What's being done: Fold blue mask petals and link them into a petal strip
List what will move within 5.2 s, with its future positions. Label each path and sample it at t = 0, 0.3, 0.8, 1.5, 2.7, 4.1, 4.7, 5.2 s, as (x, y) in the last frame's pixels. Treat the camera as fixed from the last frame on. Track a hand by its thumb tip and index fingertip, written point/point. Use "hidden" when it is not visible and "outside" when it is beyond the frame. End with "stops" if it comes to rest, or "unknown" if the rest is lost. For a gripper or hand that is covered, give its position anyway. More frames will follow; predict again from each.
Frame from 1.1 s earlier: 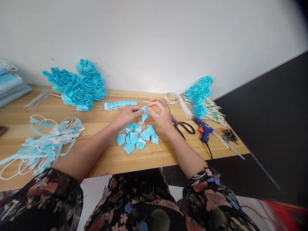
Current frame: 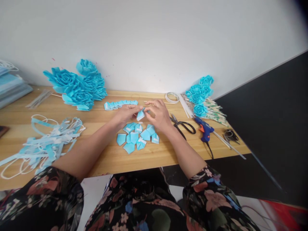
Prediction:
light blue folded mask petal: (141, 115) (139, 113) (142, 110) (145, 112) (145, 110) (139, 103) (142, 103) (142, 104)
left hand: (145, 108)/(141, 114) (141, 106)/(138, 112) (142, 104)/(139, 112) (144, 107)/(145, 107) (147, 110)/(141, 114) (140, 102)/(135, 105) (143, 104)/(139, 107) (143, 105)/(139, 108)
right hand: (146, 111)/(144, 113) (147, 112)/(144, 112) (144, 110)/(144, 100) (146, 110)/(145, 101) (146, 110)/(144, 103) (147, 111)/(144, 103) (144, 109)/(145, 109) (144, 108)/(147, 103)

